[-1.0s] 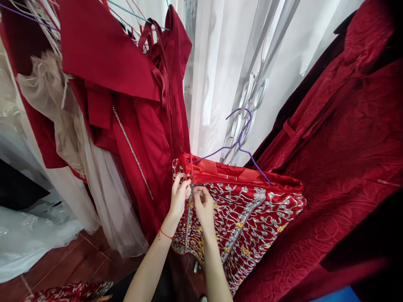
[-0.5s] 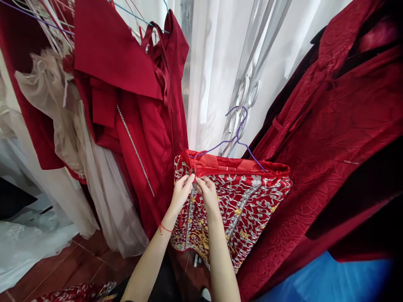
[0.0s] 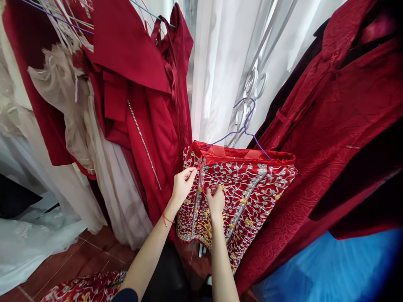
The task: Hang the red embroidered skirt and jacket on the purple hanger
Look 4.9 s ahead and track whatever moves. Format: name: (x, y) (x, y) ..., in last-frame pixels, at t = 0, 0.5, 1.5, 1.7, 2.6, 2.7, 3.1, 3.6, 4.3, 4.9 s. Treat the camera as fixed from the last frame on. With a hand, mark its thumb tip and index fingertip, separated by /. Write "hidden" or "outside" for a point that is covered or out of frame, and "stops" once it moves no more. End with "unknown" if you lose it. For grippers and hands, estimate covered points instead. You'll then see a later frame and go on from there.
red embroidered skirt: (232, 200) (233, 200) (240, 193) (242, 190) (242, 190) (241, 193) (240, 193) (240, 191) (241, 194) (238, 197)
left hand: (197, 170)/(198, 170) (198, 165)/(200, 169) (200, 145)/(200, 146) (200, 157)/(202, 158) (212, 160)/(210, 156) (211, 161)/(208, 157) (212, 166)/(207, 164) (212, 154)/(208, 157) (198, 145)/(196, 147) (194, 147)/(192, 149)
right hand: (210, 187)/(211, 186) (207, 166)/(204, 165) (238, 145)/(234, 150) (224, 155)/(222, 159) (214, 160)/(210, 158) (214, 160)/(210, 157) (212, 161)/(206, 161) (212, 152)/(209, 150) (224, 153)/(222, 154) (227, 151)/(230, 157)

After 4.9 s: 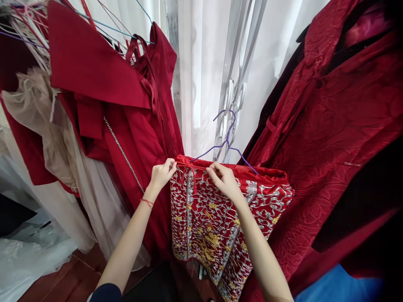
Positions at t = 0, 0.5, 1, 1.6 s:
left hand: (176, 163)/(175, 164) (174, 164)/(175, 165) (183, 156)/(184, 158) (182, 158)/(183, 162)
right hand: (208, 169)/(212, 175) (212, 169)/(214, 174) (274, 175)/(276, 170) (279, 171)/(279, 178)

